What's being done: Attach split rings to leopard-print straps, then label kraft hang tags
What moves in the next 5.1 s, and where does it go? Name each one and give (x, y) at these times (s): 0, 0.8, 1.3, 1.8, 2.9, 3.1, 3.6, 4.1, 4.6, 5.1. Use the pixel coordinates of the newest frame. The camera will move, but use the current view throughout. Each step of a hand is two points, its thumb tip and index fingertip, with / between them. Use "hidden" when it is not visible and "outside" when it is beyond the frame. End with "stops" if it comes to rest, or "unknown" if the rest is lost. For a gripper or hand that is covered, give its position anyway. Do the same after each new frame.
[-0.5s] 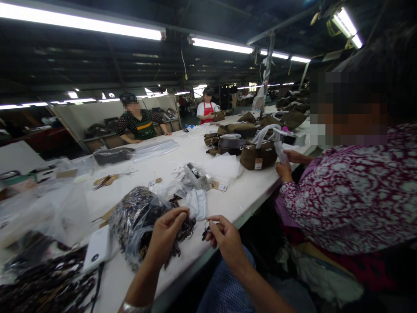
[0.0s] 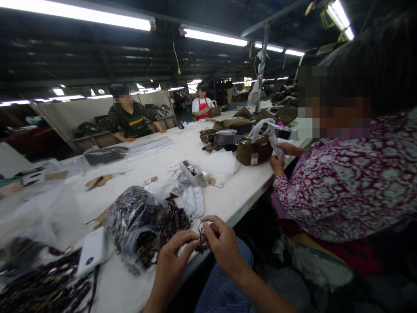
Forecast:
split ring with dark patterned strap: (202, 238) (197, 246) (187, 253) hidden hidden hidden hidden hidden hidden hidden
left hand: (197, 242)/(198, 242) (195, 245)/(191, 247) (184, 256)/(184, 249) (10, 290)/outside outside outside outside outside outside (157, 268)/(158, 261)
right hand: (203, 224)/(200, 223) (199, 237)/(197, 239) (192, 257)/(189, 244) (198, 239)/(194, 233) (196, 240)/(198, 239) (193, 243)/(194, 241) (185, 241)/(186, 238) (186, 238)/(187, 234) (188, 227)/(189, 225) (195, 232)/(195, 229)

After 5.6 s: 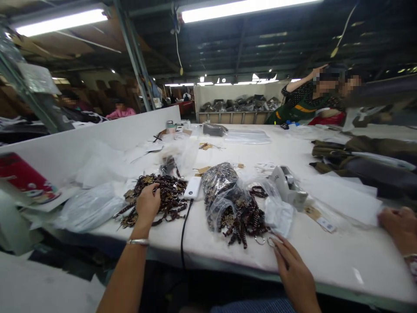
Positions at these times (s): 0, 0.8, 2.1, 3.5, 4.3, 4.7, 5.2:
dark braided strap with ring: hidden (159, 180) (270, 271) (277, 277) (286, 304) (279, 301) (269, 281)
left hand: (165, 190)/(164, 186) (160, 174)/(166, 175) (278, 251)/(275, 259) (280, 263)/(276, 260) (227, 219)/(233, 215) (228, 221)/(234, 217) (254, 231)/(250, 232)
right hand: (275, 252)/(271, 240) (276, 252)/(272, 242) (278, 265)/(275, 250) (290, 266)/(282, 268) (286, 266)/(276, 273) (277, 265)/(269, 273) (269, 257)/(261, 260)

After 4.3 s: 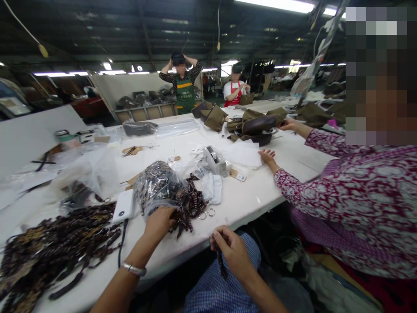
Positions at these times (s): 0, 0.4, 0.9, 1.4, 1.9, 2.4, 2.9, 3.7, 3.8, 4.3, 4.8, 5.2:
dark braided strap with ring: (220, 259) (215, 261) (205, 253) (206, 252) (211, 256) (212, 260) (222, 267) (222, 267) (222, 267) (202, 263) hidden hidden
leopard-print charm: hidden hidden (183, 223) (199, 230) (201, 233) hidden hidden hidden hidden hidden hidden hidden
left hand: (171, 220)/(176, 213) (172, 222)/(177, 214) (187, 220)/(188, 220) (194, 223)/(199, 223) (196, 230)/(196, 224) (191, 225)/(191, 221) (207, 241)/(208, 240) (208, 241)/(207, 242) (209, 242)/(207, 241) (194, 239)/(193, 235) (84, 218)/(71, 210) (168, 223)/(174, 220)
right hand: (215, 231)/(213, 240) (209, 235)/(207, 245) (201, 234)/(198, 240) (206, 240)/(202, 245) (209, 241)/(206, 249) (213, 234)/(210, 240) (215, 229)/(213, 236) (214, 233)/(215, 243) (215, 234)/(214, 243) (203, 246)/(197, 239) (211, 233)/(205, 225) (218, 221)/(214, 215)

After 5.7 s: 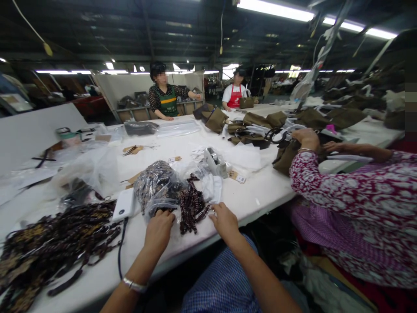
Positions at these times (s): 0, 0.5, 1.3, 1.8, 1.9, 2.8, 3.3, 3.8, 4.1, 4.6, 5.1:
silver split ring: (211, 211) (215, 215) (217, 216) (209, 218) (201, 221) (199, 240) (201, 243) (211, 229) (214, 230) (210, 229) (215, 240)
leopard-print charm: hidden hidden (167, 225) (168, 222) (169, 222) (204, 229) (203, 232) (193, 230) (206, 238) (208, 244) (215, 264)
left hand: (171, 221)/(174, 224) (170, 222)/(172, 219) (168, 222)/(171, 225) (173, 210)/(174, 212) (175, 207)/(176, 208) (200, 227)/(205, 234) (197, 225)/(202, 224) (194, 225)/(194, 226) (204, 236)/(206, 236) (206, 235)/(209, 236) (213, 240)/(219, 246)
right hand: (212, 214)/(211, 210) (217, 219)/(215, 218) (219, 219)/(216, 212) (211, 215)/(206, 219) (202, 219)/(198, 220) (202, 240)/(197, 242) (203, 244)/(196, 243) (212, 228)/(210, 234) (214, 226)/(211, 230) (215, 230)/(209, 222) (216, 234)/(213, 236)

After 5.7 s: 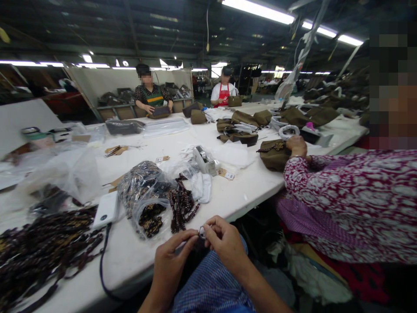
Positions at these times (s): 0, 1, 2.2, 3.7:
silver split ring: (203, 232) (202, 234) (201, 236) (206, 210)
leopard-print charm: (200, 246) hidden hidden (204, 221)
left hand: (196, 239)/(197, 236) (195, 240)/(197, 240) (196, 238)/(193, 238) (201, 213)/(203, 213)
right hand: (204, 226)/(204, 231) (204, 228)/(205, 236) (204, 233)/(203, 238) (209, 204)/(208, 210)

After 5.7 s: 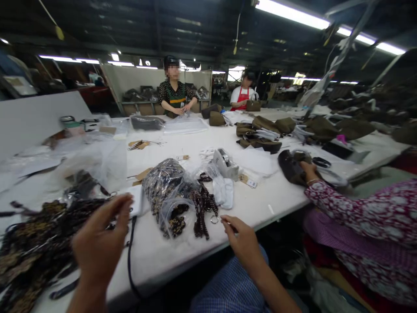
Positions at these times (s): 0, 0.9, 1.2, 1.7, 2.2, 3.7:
silver split ring: (214, 220) (219, 227) (220, 227) (224, 227) (231, 229) (223, 240)
left hand: (128, 209)/(126, 194) (209, 228)/(214, 225) (214, 231)/(221, 222) (221, 228)/(218, 225) (217, 231)/(217, 229) (176, 226)/(182, 222)
right hand: (225, 223)/(220, 218) (223, 231)/(221, 232) (225, 228)/(224, 230) (232, 222)/(227, 227) (236, 221)/(231, 225) (224, 234)/(220, 238)

